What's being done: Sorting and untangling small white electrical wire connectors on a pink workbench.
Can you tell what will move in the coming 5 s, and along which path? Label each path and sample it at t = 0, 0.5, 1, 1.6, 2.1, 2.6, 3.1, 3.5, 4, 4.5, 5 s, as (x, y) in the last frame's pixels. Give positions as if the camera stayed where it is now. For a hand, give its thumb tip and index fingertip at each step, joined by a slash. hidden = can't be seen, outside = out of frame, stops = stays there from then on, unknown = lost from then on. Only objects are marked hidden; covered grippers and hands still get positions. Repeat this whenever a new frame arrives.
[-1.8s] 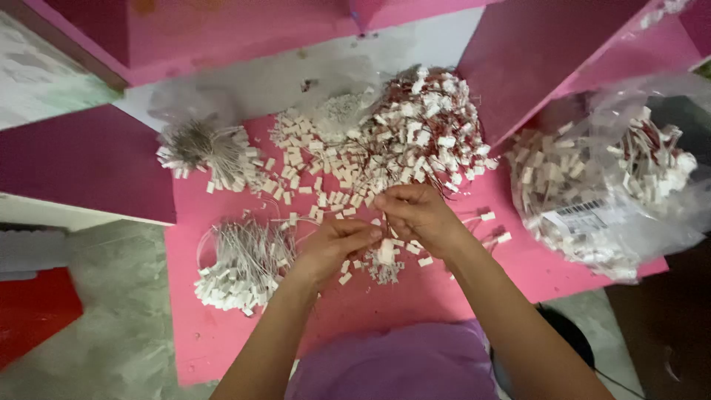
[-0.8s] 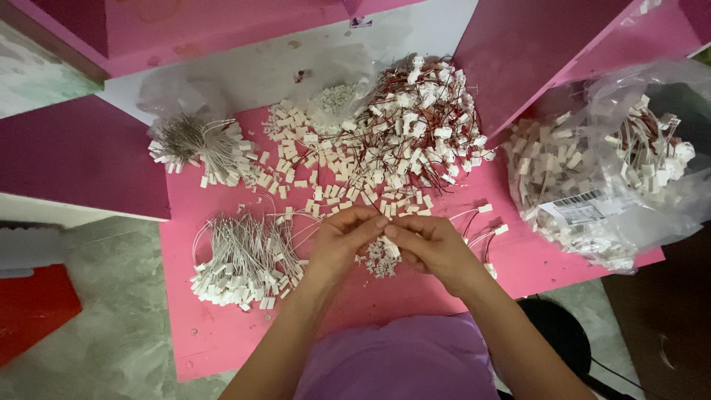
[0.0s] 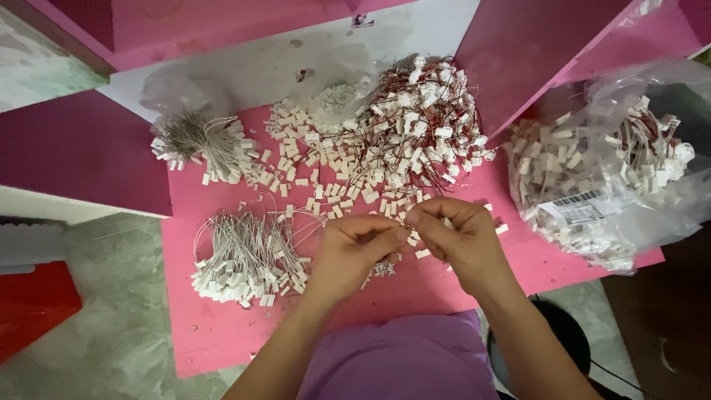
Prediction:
red wire lead with white plug: (391, 240) (387, 239) (359, 273) (364, 279) (361, 281) (354, 275) (360, 270) (358, 273) (380, 268) (397, 264) (392, 284)
small white connector housing: hidden hidden (404, 235) (410, 243) (404, 246) (395, 245) (394, 242) (396, 243) (392, 240) (429, 249) (412, 265)
left hand: (400, 234)/(406, 232) (398, 244)/(404, 247) (387, 254)/(387, 262) (392, 263)/(390, 271) (389, 260)/(387, 271) (388, 253)/(383, 262) (386, 247)/(387, 258) (390, 251)/(391, 260) (388, 246)/(384, 257) (366, 272)/(364, 261) (376, 262)/(374, 260)
right hand: (413, 218)/(407, 220) (408, 223)/(402, 226) (419, 240)/(403, 223) (422, 235)/(408, 237) (409, 238)/(396, 240) (404, 234)/(391, 240) (402, 237)/(387, 238) (405, 236)/(392, 239) (401, 234)/(388, 236) (434, 237)/(427, 244) (408, 248)/(404, 259)

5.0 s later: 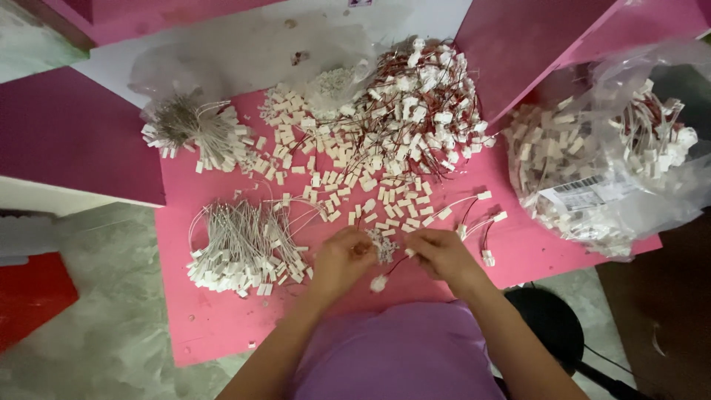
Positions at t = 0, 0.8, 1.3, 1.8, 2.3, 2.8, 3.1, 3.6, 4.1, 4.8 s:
red wire lead with white plug: (390, 271) (375, 278) (375, 240) (375, 244) (377, 241) (376, 254) (334, 277) (334, 278) (336, 274) (369, 277)
white wire lead with white plug: hidden hidden hidden hidden hidden (312, 206) (322, 216) (326, 218) (324, 207) (348, 221)
small white connector housing: (410, 252) (404, 247) (403, 230) (398, 233) (412, 234) (408, 237) (359, 252) (352, 259) (354, 257) (387, 248)
left hand: (373, 250)/(371, 247) (397, 246)/(397, 229) (394, 240)/(391, 222) (393, 241)/(394, 226) (308, 211)/(319, 211) (322, 210)/(315, 209) (330, 230)/(331, 235) (324, 230)/(335, 232) (329, 226)/(341, 221) (343, 212)/(352, 218)
right hand: (406, 235)/(402, 247) (405, 233)/(399, 242) (414, 218)/(407, 225) (409, 221)/(408, 230) (416, 226)/(409, 232) (411, 223)/(405, 230) (353, 232)/(350, 236) (343, 245)/(334, 244) (348, 240)/(340, 240) (378, 232)/(364, 229)

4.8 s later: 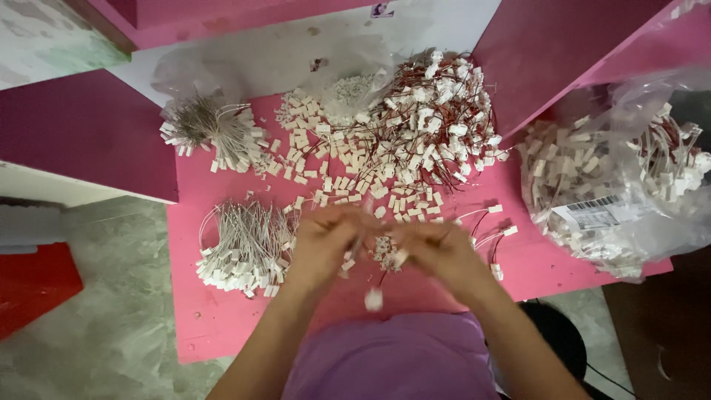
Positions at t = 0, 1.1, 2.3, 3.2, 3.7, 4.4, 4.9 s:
red wire lead with white plug: (381, 284) (386, 272) (392, 242) (388, 243) (409, 249) (432, 255) (412, 254)
white wire lead with white plug: (362, 228) (358, 275) (355, 282) (359, 283) (387, 278) (418, 272) (396, 265)
small white connector housing: (400, 257) (408, 239) (413, 235) (407, 237) (397, 241) (455, 237) (437, 245)
left hand: (359, 219)/(368, 226) (382, 247)/(391, 253) (378, 250)/(382, 260) (386, 253)/(384, 266) (387, 252)/(381, 262) (373, 263)/(370, 256) (366, 248)/(365, 232)
right hand: (392, 241)/(378, 237) (408, 220)/(401, 226) (418, 215)/(411, 231) (407, 224)/(399, 229) (398, 229)/(390, 232) (452, 218)/(450, 238) (438, 226)/(438, 243)

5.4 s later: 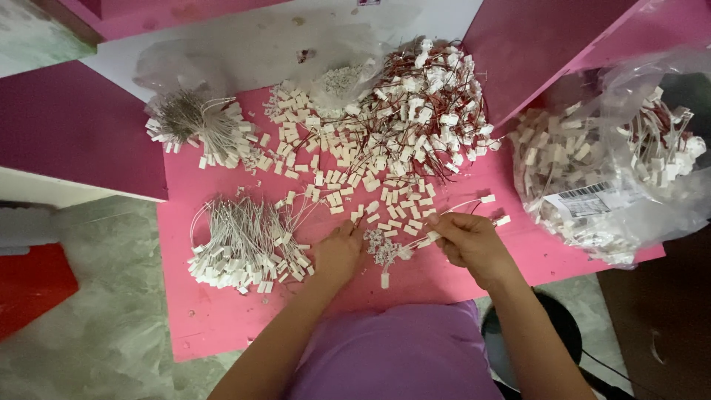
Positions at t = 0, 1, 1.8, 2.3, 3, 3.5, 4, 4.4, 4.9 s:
red wire lead with white plug: (412, 247) (385, 239) (447, 237) (468, 237) (474, 233) stops
white wire lead with white plug: (396, 258) (383, 245) (435, 241) (455, 240) (460, 236) (466, 231) hidden hidden hidden
red wire lead with white plug: (367, 216) (367, 216) (367, 216) (367, 216) (385, 216) (391, 239) (385, 265) (382, 259) (368, 262)
small white connector housing: (433, 236) (411, 230) (407, 233) (498, 227) stops
left hand: (367, 244)/(361, 222) (399, 244)/(400, 225) (400, 239)/(398, 224) (365, 224)/(346, 229) (376, 210)/(383, 213) (390, 206)/(393, 209) (405, 229)/(406, 231) (400, 226)/(399, 230) (388, 229)/(388, 232)
right hand: (434, 218)/(438, 237) (419, 215)/(414, 217) (413, 223)/(413, 228) (504, 221)/(499, 228) (408, 234)/(400, 237) (388, 265)/(391, 276) (421, 211)/(416, 213) (420, 211)/(411, 214) (437, 211)/(409, 200)

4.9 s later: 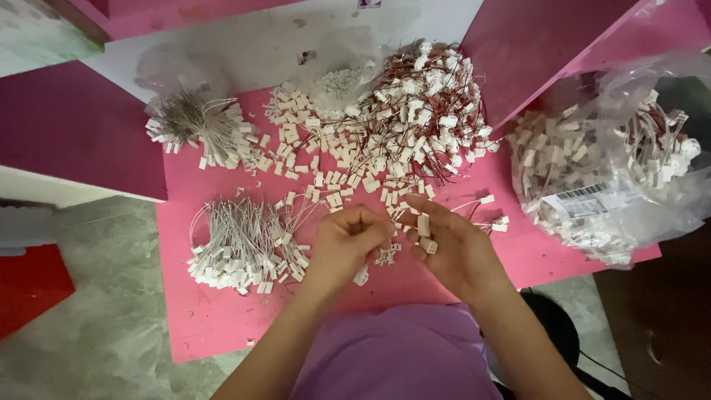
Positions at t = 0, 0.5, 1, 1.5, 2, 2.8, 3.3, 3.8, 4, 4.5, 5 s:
red wire lead with white plug: (370, 260) (366, 265) (367, 266) (367, 267) (366, 268) (366, 260) (385, 239) stops
small white connector housing: (423, 226) (415, 226) (416, 231) (417, 228) (417, 232) (411, 234) (405, 234) (399, 235) stops
left hand: (388, 229)/(388, 232) (386, 236)/(386, 240) (389, 243)/(384, 250) (388, 246)/(383, 254) (387, 247)/(382, 253) (393, 241)/(387, 247) (393, 239)/(384, 243) (389, 239)/(380, 243) (391, 238)/(380, 243) (383, 240)/(380, 245) (384, 237)/(380, 242)
right hand: (437, 211)/(409, 200) (417, 236)/(409, 218) (414, 243)/(406, 225) (416, 241)/(408, 225) (415, 244)/(406, 226) (411, 245)/(402, 228) (415, 229)/(404, 230) (411, 229)/(396, 228) (407, 227)/(392, 227) stops

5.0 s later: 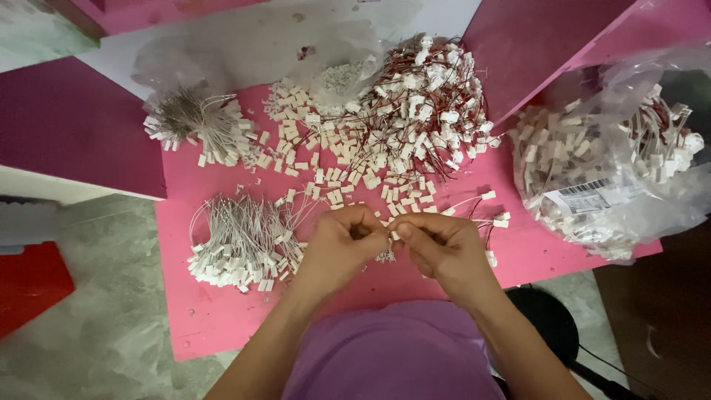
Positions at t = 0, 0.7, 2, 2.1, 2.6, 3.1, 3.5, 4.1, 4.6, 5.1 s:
red wire lead with white plug: (384, 237) (402, 235) (385, 275) (383, 275) (377, 246) (386, 249) stops
small white connector housing: (396, 234) (432, 225) (400, 263) (406, 256) (405, 236) (406, 238) (403, 244) stops
left hand: (384, 235)/(380, 241) (371, 272)/(365, 263) (387, 247)/(392, 228) (390, 242)/(390, 226) (394, 250)/(393, 235) (399, 250)/(397, 231) (393, 254)/(392, 237) (385, 255)/(380, 245) (392, 253)/(389, 240) (393, 253)/(390, 240)
right hand: (406, 229)/(393, 229) (440, 216)/(432, 221) (398, 250)/(395, 264) (403, 240)/(398, 254) (415, 228)/(411, 230) (414, 223)/(416, 231) (410, 230)/(415, 244) (410, 229)/(410, 237) (407, 226)/(413, 241) (404, 228)/(412, 245)

